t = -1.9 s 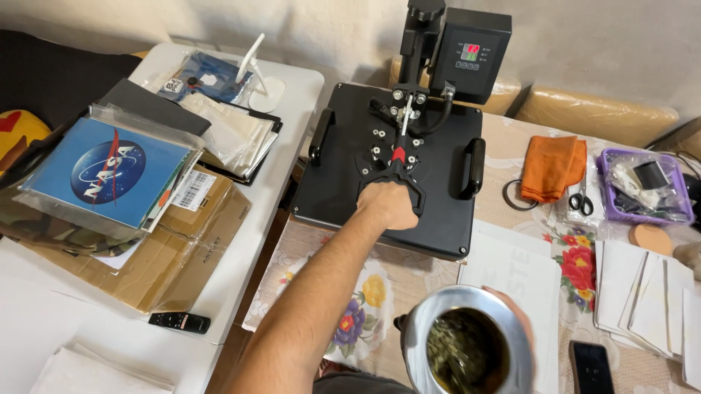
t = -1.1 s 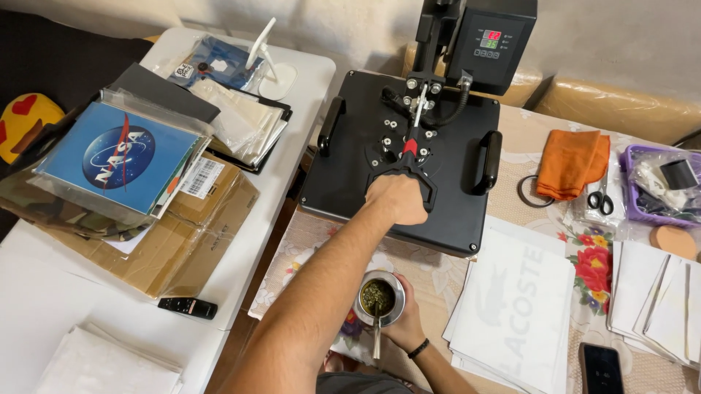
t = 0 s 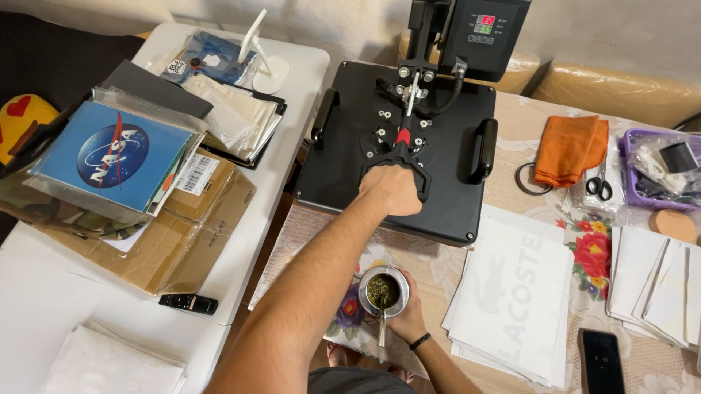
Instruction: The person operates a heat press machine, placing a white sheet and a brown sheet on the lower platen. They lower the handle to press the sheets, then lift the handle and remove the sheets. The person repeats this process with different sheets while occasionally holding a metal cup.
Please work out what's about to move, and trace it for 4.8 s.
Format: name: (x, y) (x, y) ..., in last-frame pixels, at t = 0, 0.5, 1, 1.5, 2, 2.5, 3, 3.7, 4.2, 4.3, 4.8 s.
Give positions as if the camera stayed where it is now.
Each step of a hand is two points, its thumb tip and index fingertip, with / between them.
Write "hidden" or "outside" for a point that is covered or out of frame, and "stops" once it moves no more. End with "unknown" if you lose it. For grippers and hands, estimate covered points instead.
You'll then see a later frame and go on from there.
left hand: (403, 201)/(400, 202) (405, 201)/(401, 203) (417, 203)/(402, 192) (413, 192)/(406, 186) (410, 188)/(411, 197) (411, 198)/(407, 196) (387, 198)/(392, 206) stops
right hand: (369, 316)/(399, 268) (394, 332)/(423, 276) (401, 161)/(439, 132) (389, 146)/(404, 147) stops

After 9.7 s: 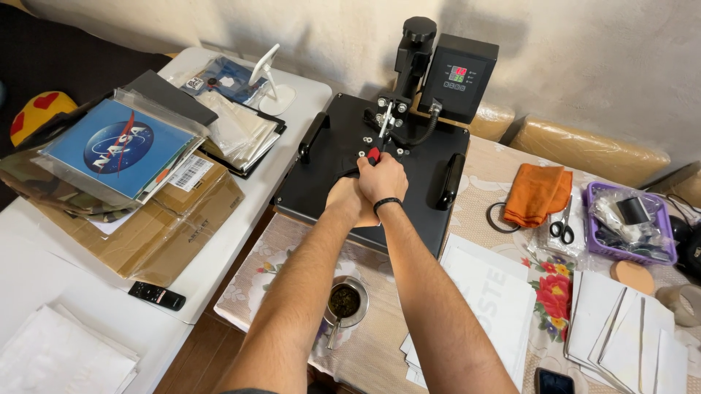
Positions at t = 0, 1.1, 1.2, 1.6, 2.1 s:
left hand: (356, 208)/(359, 220) (378, 218)/(371, 204) (379, 215)/(372, 208) stops
right hand: (361, 161)/(370, 167) (381, 227)/(403, 201) (377, 265)/(396, 231) (339, 336)/(370, 277) (333, 330)/(354, 280)

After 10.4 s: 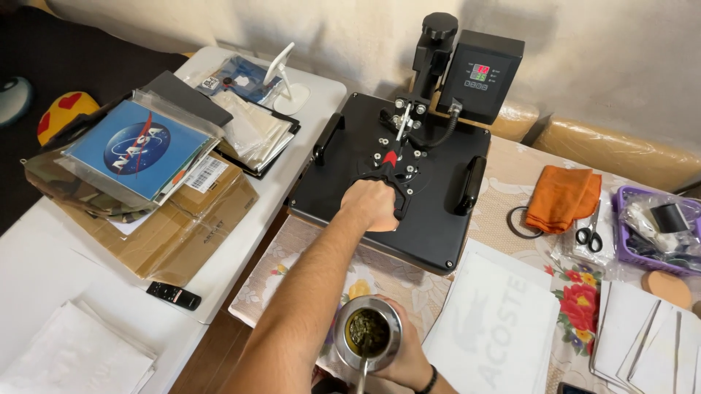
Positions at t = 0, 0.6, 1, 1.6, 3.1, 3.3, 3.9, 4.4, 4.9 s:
metal mate cup with straw: (368, 334) (359, 317) (366, 319) stops
right hand: (354, 364)/(377, 298) (346, 341)/(371, 294) (349, 342)/(375, 295) (418, 329)/(433, 299) (375, 161)/(394, 159) stops

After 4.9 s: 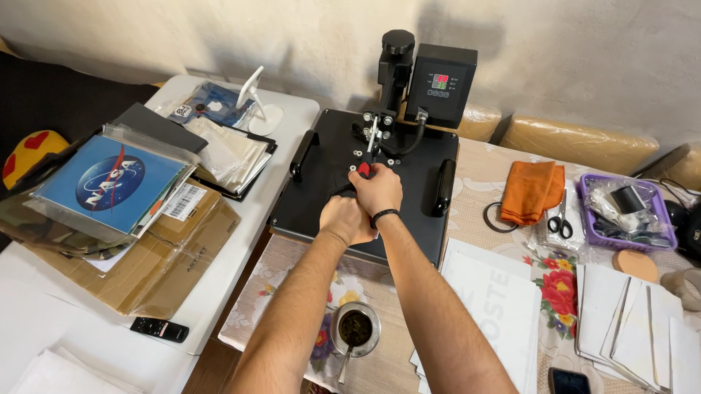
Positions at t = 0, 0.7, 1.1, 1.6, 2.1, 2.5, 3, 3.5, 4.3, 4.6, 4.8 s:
right hand: (349, 175)/(364, 171) (349, 175)/(365, 171) (348, 175)/(366, 171) (349, 175)/(365, 171) (349, 175)/(364, 171) (349, 175)/(364, 171) (348, 175)/(365, 171) (348, 174)/(365, 170) (349, 174)/(364, 171) (350, 175)/(368, 167) (352, 174)/(380, 155)

